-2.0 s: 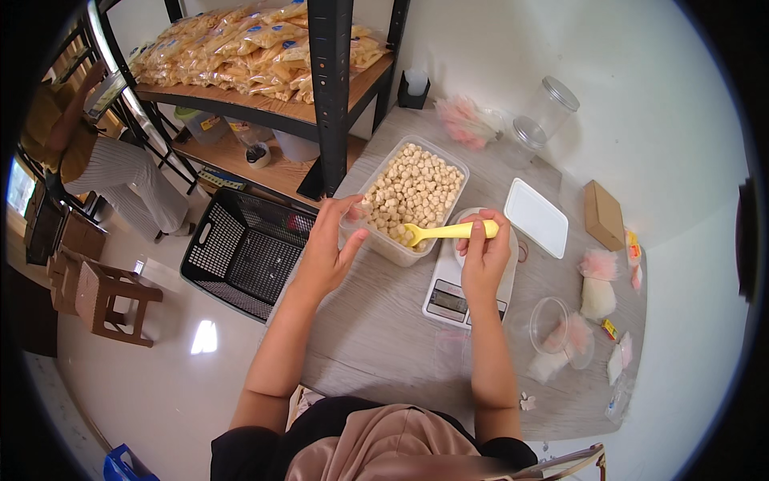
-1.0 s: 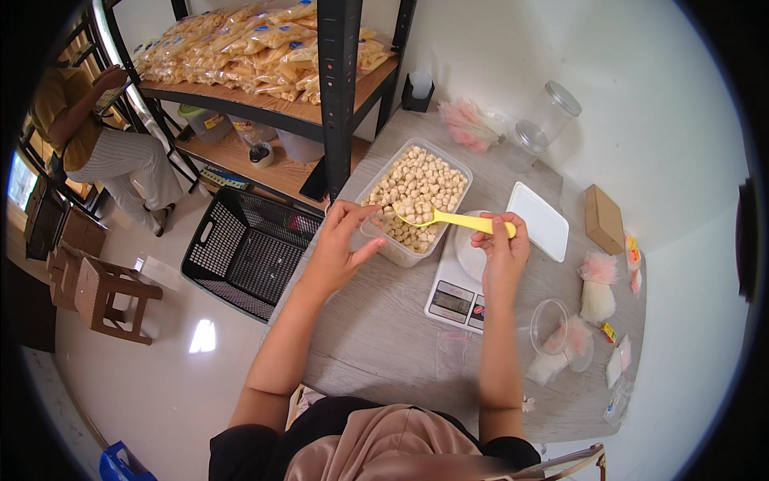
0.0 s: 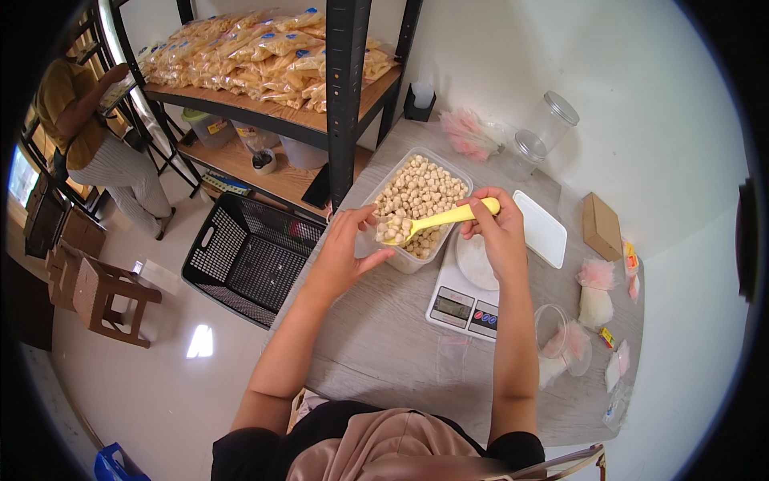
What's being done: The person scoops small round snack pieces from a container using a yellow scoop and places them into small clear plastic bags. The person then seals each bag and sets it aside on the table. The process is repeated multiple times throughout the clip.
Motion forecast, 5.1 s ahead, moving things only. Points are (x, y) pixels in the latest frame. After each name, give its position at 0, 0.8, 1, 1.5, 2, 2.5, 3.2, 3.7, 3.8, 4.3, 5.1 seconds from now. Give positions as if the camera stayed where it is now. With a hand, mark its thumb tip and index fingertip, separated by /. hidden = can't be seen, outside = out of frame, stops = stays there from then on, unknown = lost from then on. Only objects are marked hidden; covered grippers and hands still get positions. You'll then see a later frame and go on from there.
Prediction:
yellow plastic scoop: (437, 219) (468, 188) (475, 183) (453, 242) (438, 244) (451, 236) (489, 197) (482, 176) (497, 178) (442, 233) (478, 219)
small clear plastic bag: (375, 236) (413, 207) (409, 207) (387, 179) (393, 180) (391, 177) (411, 206) (413, 202) (411, 199) (399, 185) (401, 193)
left hand: (392, 256)/(374, 206) (428, 221)/(420, 181) (427, 220)/(418, 186) (400, 175)/(392, 152) (406, 181)/(398, 155) (404, 179)/(396, 155) (428, 219)/(422, 184) (428, 214)/(421, 182) (424, 208)/(418, 180) (401, 175)/(407, 166) (419, 197)/(406, 156)
right hand: (474, 199)/(471, 193) (496, 167)/(494, 161) (504, 168)/(502, 153) (476, 234)/(477, 228) (459, 238)/(458, 236) (485, 233)/(481, 230) (524, 182)/(522, 177) (507, 159)/(511, 139) (528, 170)/(532, 150) (464, 217)/(462, 213) (523, 212)/(519, 209)

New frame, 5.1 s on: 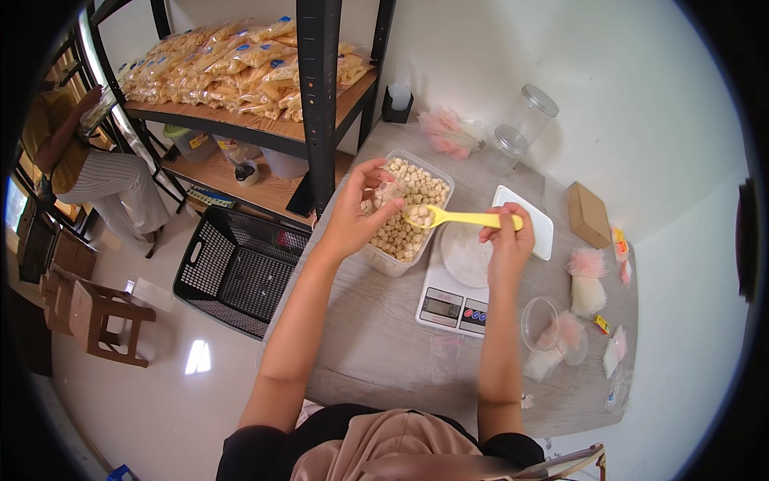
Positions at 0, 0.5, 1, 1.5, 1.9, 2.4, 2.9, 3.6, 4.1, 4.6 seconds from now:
yellow plastic scoop: (461, 218) (469, 185) (467, 195) (469, 195) (473, 212) (423, 236) (428, 218) stops
small clear plastic bag: (382, 197) (396, 204) (399, 202) (397, 201) (384, 191) (387, 202) (428, 213) (419, 221) (388, 254) (373, 287)
left hand: (400, 200)/(385, 160) (413, 219)/(397, 170) (414, 216)/(397, 170) (413, 214)/(394, 168) (395, 191)/(382, 158) (374, 172)/(401, 159) (424, 219)/(435, 198) (433, 236)/(428, 198) (399, 271)/(397, 241) (372, 283)/(371, 268)
right hand: (506, 208)/(502, 205) (501, 165)/(499, 158) (506, 185)/(504, 179) (510, 189)/(507, 183) (518, 205)/(517, 199) (450, 220)/(462, 207) (447, 215)/(451, 207) (437, 218)/(439, 211) (409, 250)/(412, 242) (381, 281)/(385, 275)

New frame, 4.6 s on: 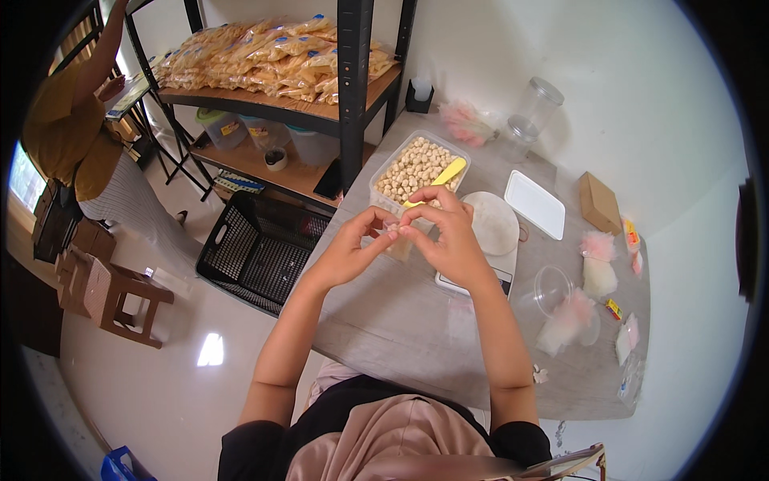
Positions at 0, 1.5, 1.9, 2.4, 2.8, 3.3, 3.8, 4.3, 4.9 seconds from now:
small clear plastic bag: (398, 239) (429, 229) (427, 220) (413, 227) (408, 233) (363, 240) (363, 241) (356, 245) (389, 271)
left hand: (397, 236)/(396, 225) (429, 224)/(423, 205) (429, 231)/(423, 199) (417, 239)/(415, 195) (416, 247)/(412, 201) (379, 249)/(377, 222) (381, 254)/(381, 222) (364, 256)/(366, 218) (387, 244)/(403, 218)
right hand: (406, 231)/(409, 227) (434, 230)/(439, 213) (439, 222)/(441, 209) (434, 237)/(429, 227) (430, 218)/(432, 210) (437, 232)/(440, 214) (438, 255)/(439, 240) (464, 293)/(468, 279) (426, 271)/(432, 247)

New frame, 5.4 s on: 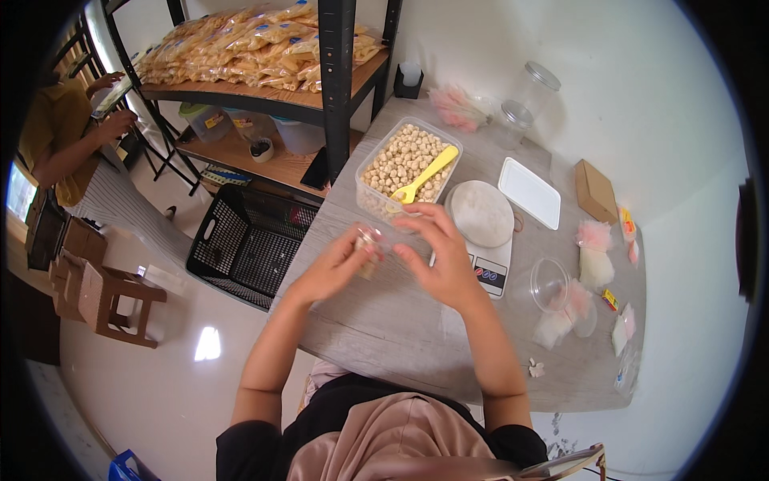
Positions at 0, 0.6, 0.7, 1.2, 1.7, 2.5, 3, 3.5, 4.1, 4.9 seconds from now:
small clear plastic bag: (368, 250) (344, 240) (337, 239) (337, 239) (337, 239) hidden hidden hidden hidden hidden
small clear plastic bag: hidden (459, 314) (459, 314) (451, 313) (453, 275) (411, 233) (403, 212) (397, 216) (395, 228) (356, 203)
left hand: (371, 245)/(379, 237) (364, 244)/(363, 221) (397, 272)/(397, 248) (439, 310)/(443, 299) (437, 270)/(433, 262) (403, 232)/(389, 171) (391, 227)/(362, 172) (397, 241)/(394, 194) (400, 248)/(400, 212) (370, 210)/(365, 186)
right hand: (400, 248)/(398, 233) (474, 314)/(479, 302) (470, 320)/(476, 308) (454, 319)/(464, 302) (453, 319)/(466, 298) (421, 232)/(424, 209) (420, 220)/(421, 214) (402, 234)/(401, 223) (394, 244)/(403, 235) (447, 162)/(454, 152)

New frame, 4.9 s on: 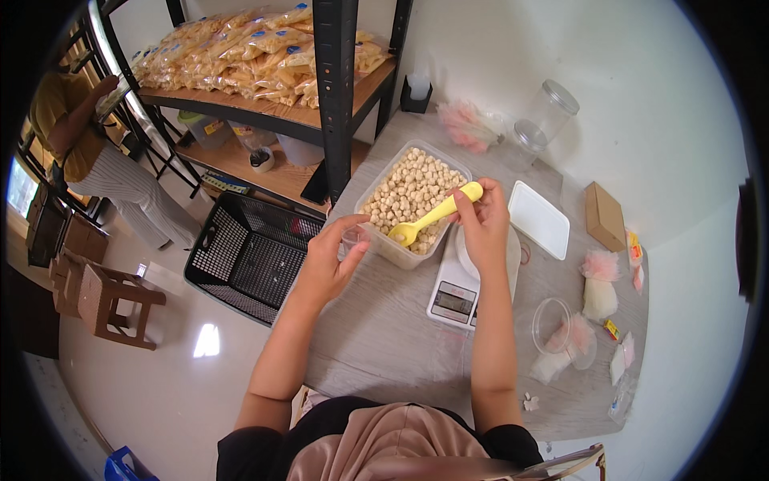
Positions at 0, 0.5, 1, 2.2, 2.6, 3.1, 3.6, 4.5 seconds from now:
yellow plastic scoop: (435, 214) (438, 209) (434, 238) (452, 225) (439, 231) (425, 223) (443, 210) (438, 235)
small clear plastic bag: (354, 240) (348, 228) (349, 228) (356, 240) (361, 242) (371, 248) (364, 246) (356, 233)
left hand: (369, 247)/(365, 219) (362, 232)/(352, 210) (368, 234)/(353, 215) (381, 251)/(362, 204) (384, 259)/(363, 199) (395, 264)/(371, 208) (393, 256)/(366, 206) (374, 238)/(352, 200)
right hand: (454, 196)/(462, 184) (458, 213)/(462, 201) (456, 240)/(455, 233) (494, 223)/(491, 216) (480, 218)/(477, 210) (454, 200)/(455, 181) (474, 192)/(481, 165) (469, 226)/(468, 221)

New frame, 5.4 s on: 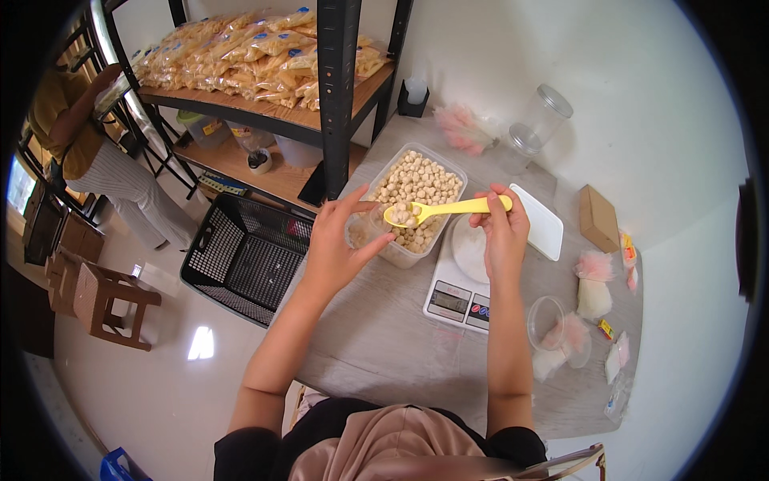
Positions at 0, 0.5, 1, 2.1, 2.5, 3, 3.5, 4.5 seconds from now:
yellow plastic scoop: (448, 209) (458, 181) (463, 168) (433, 227) (436, 225) (470, 190) (448, 170) (435, 222)
small clear plastic bag: (365, 227) (398, 202) (401, 198) (339, 196) (356, 207) (377, 214) (393, 202) (403, 237)
left hand: (387, 238)/(365, 183) (418, 217)/(402, 158) (420, 210)/(399, 156) (319, 173)/(347, 152) (351, 194)/(370, 188) (395, 220)/(384, 192) (413, 206)/(392, 172) (411, 240)/(418, 221)
right hand: (493, 193)/(488, 185) (493, 158)/(490, 151) (494, 143)/(493, 136) (457, 211)/(456, 204) (468, 217)/(464, 215) (514, 183)/(510, 177) (473, 154)/(476, 133) (454, 211)/(454, 207)

